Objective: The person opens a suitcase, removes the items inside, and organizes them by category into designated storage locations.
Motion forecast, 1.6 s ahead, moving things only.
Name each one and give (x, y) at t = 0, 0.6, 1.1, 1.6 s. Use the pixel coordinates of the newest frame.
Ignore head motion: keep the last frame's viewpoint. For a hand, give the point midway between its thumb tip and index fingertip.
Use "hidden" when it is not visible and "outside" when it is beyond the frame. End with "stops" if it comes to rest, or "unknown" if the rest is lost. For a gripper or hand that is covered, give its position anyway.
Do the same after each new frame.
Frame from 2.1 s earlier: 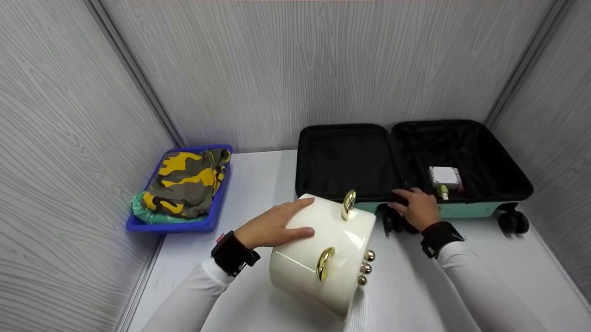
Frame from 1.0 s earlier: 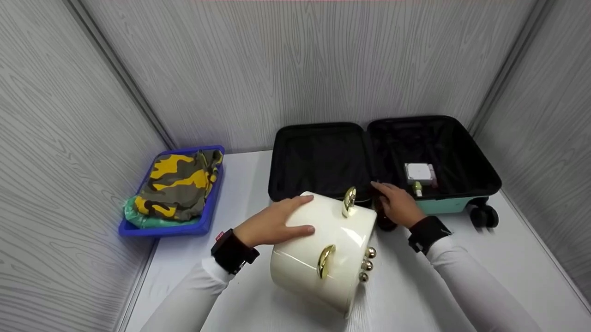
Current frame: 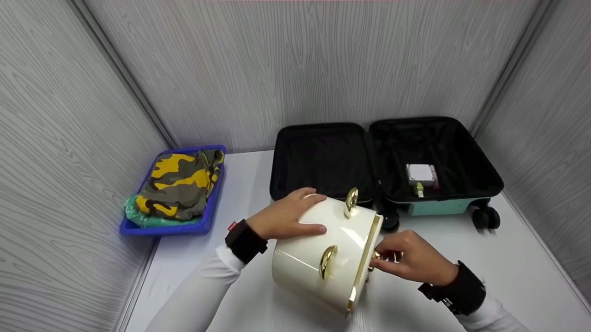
right hand: (369, 259) (393, 272) (409, 202) (414, 162)

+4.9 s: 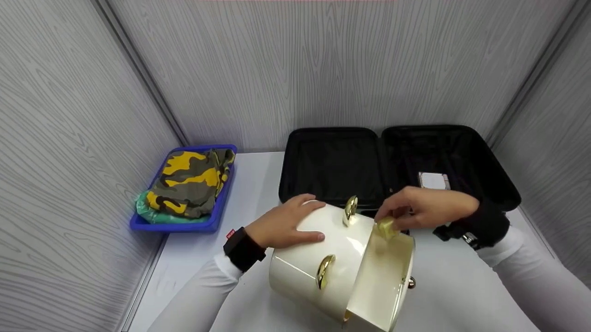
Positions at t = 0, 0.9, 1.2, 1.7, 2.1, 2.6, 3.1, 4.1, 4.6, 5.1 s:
small yellow bottle: (386, 228) (378, 272) (378, 274) (381, 268) (381, 268) hidden hidden hidden hidden hidden
right hand: (379, 224) (374, 261) (371, 257) (408, 264) (396, 282) (369, 265) (366, 268) (379, 284) (390, 290) (412, 240)

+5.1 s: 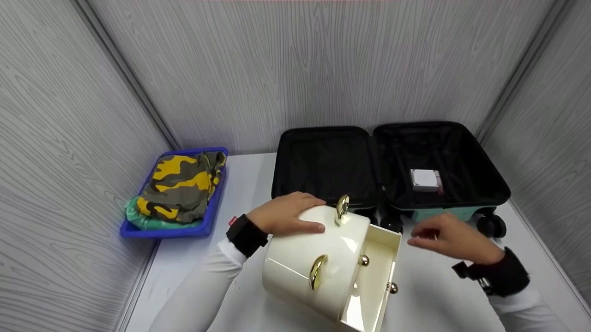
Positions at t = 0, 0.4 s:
right hand: (405, 238) (408, 173)

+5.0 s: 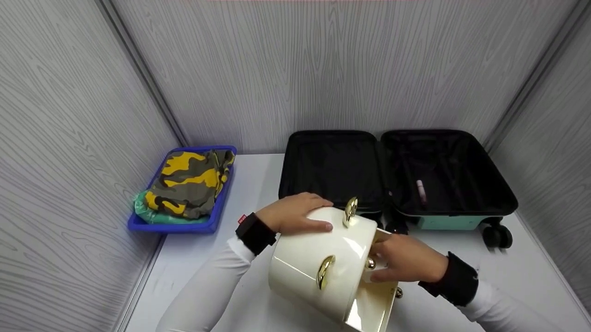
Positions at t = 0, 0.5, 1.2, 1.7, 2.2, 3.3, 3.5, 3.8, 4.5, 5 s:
small white square box: (378, 265) (371, 276) (375, 270) (375, 270) hidden hidden hidden hidden hidden hidden
right hand: (367, 264) (369, 267) (399, 283) (383, 292) (360, 280) (359, 290) (370, 297) (385, 303) (404, 262) (406, 197)

